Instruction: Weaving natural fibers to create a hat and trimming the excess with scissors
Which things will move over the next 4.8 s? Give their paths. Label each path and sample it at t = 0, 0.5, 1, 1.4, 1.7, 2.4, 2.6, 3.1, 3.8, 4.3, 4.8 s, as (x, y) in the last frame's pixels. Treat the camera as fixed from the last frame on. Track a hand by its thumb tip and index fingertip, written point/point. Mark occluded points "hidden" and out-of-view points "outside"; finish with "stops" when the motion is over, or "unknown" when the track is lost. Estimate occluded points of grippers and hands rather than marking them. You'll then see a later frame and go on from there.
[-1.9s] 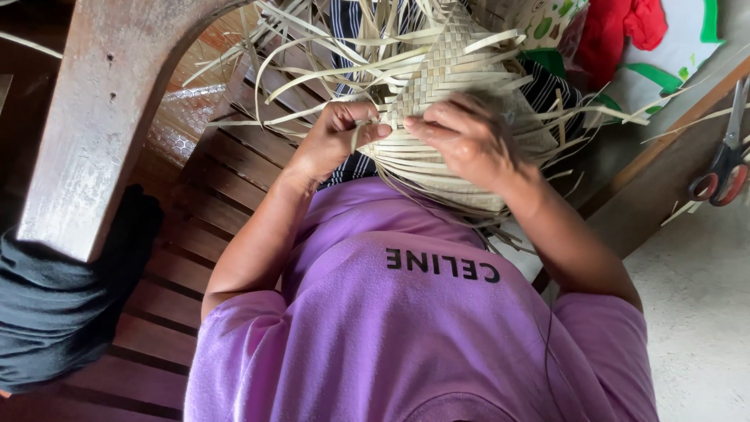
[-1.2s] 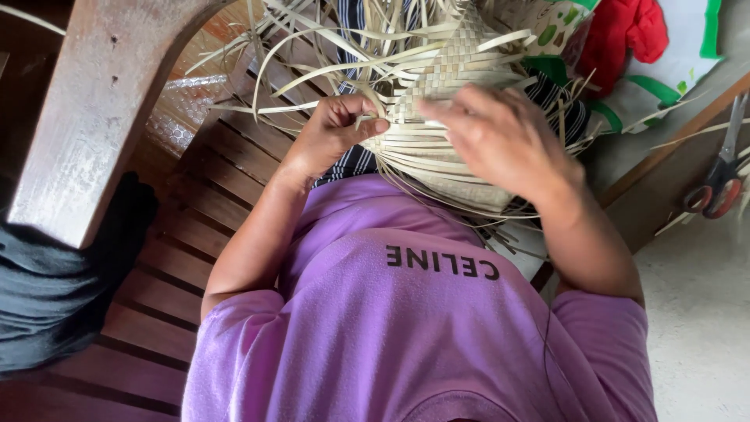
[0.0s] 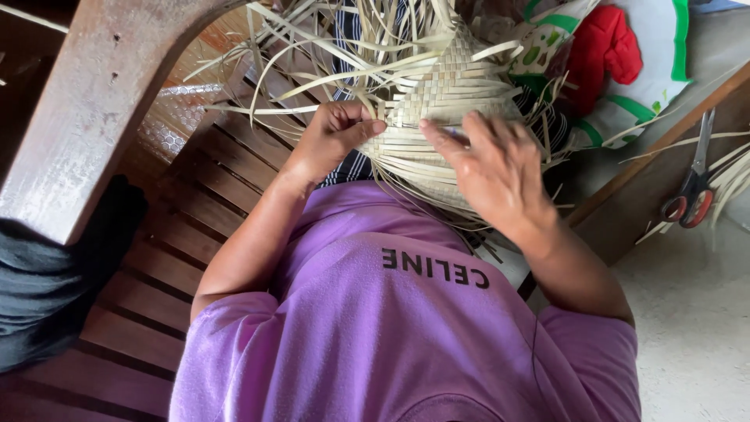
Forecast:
partly woven straw hat: (449, 113) (447, 116) (451, 113) (453, 114) (456, 113) (449, 113) (449, 118) (452, 119) (457, 119) (468, 116) (479, 120)
white-handled metal weaving pick: (445, 129) (430, 128) (414, 126) (422, 127) (424, 128) (428, 129) (428, 132) (431, 134) (435, 138) (445, 137) (460, 141)
left hand: (385, 126)/(383, 135) (387, 128)/(386, 136) (379, 133)/(387, 138) (375, 127)/(397, 128) (395, 172)/(406, 169) (390, 138)/(389, 133) (386, 144)/(387, 136) (391, 135)/(394, 133) (403, 139)/(402, 135) (413, 139)/(411, 129) (428, 143)/(410, 140)
right hand: (460, 144)/(430, 130) (450, 128)/(423, 125) (436, 136)/(411, 123) (437, 132)/(421, 116) (434, 131)/(418, 118) (435, 134)/(425, 120) (434, 136)/(425, 122) (437, 139)/(429, 125) (442, 142)/(432, 128) (453, 143)/(438, 124) (472, 142)/(442, 130)

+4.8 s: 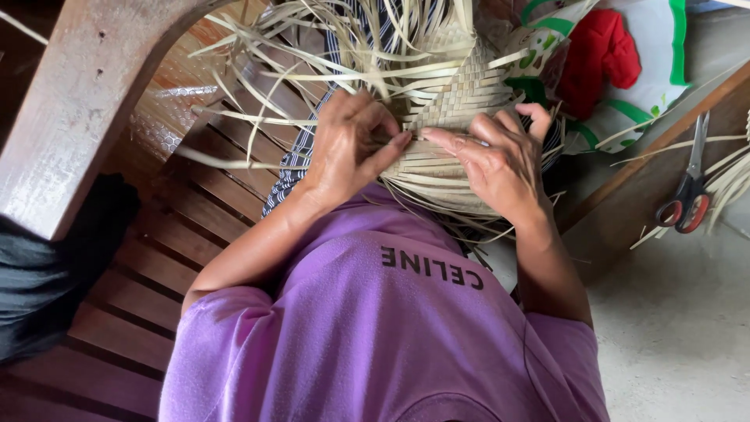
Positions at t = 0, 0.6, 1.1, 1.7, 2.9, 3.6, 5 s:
partly woven straw hat: (458, 120) (471, 125) (461, 111) (461, 113) (448, 113) (444, 112) (455, 102)
white-handled metal weaving pick: (441, 141) (464, 149) (531, 142) (612, 134) (483, 125) (461, 130) hidden
left hand: (408, 142)/(390, 139) (419, 162)/(415, 96) (403, 147)/(386, 110) (399, 142)/(390, 121) (386, 140)/(389, 115) (385, 131)/(377, 109) (401, 128)/(373, 68)
right hand: (453, 142)/(422, 129) (472, 145)/(446, 135) (502, 133)/(480, 119) (549, 131)/(557, 125) (445, 136)/(451, 133) (447, 131)/(458, 124) (450, 148)/(447, 129)

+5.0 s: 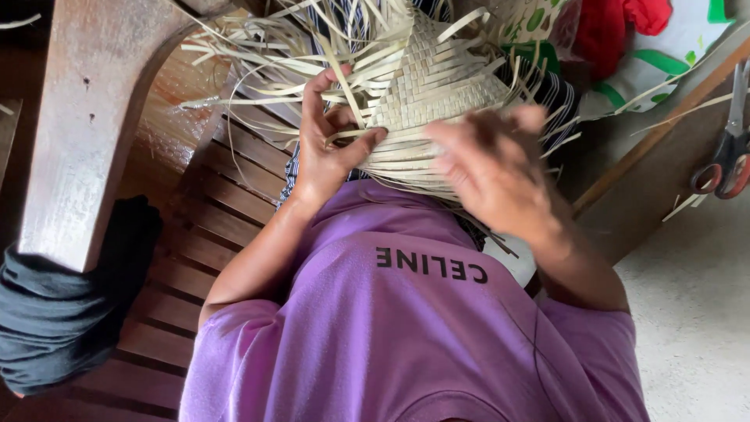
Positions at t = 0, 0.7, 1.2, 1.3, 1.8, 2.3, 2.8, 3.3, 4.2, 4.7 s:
partly woven straw hat: (436, 98) (432, 104) (428, 107) (430, 105) (435, 103) (433, 111) (428, 113) (430, 113) (423, 133) (425, 130)
white-handled metal weaving pick: hidden (470, 122) (446, 110) (443, 110) (413, 146) (408, 218) (393, 223) (412, 214) (414, 172) (435, 134)
left hand: (384, 133)/(345, 76) (384, 143)/(352, 61) (355, 130)/(359, 102) (376, 144)/(365, 104) (354, 141)/(365, 134) (372, 154)/(368, 144) (356, 157)/(349, 155) (368, 147)/(377, 147) (373, 162)/(379, 165) (393, 182)/(391, 165)
right hand: (431, 153)/(427, 132) (467, 120)/(416, 112) (461, 112)/(440, 92) (455, 112)/(434, 96) (384, 142)/(372, 133) (392, 188)/(380, 193) (378, 187)/(373, 194) (391, 187)/(386, 189) (397, 183)/(403, 184) (404, 170)/(396, 168)

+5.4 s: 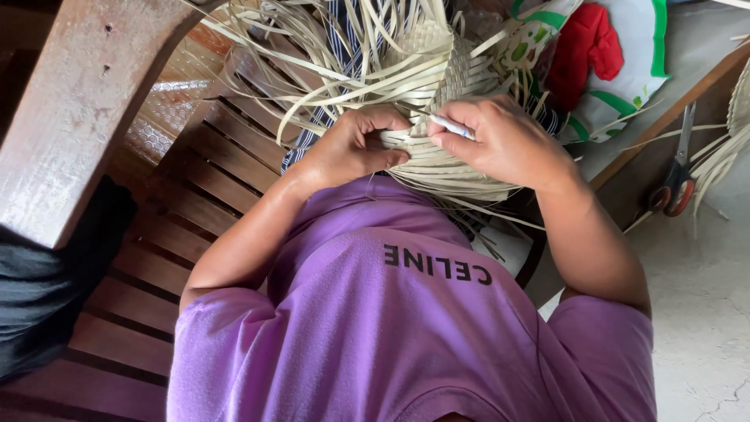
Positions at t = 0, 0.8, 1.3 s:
white-handled metal weaving pick: (448, 124) (448, 97) (449, 98)
left hand: (408, 159)/(415, 142) (407, 153)/(404, 136) (412, 147)/(399, 142)
right hand: (441, 135)/(434, 135) (420, 131)/(422, 133) (426, 131)/(428, 135)

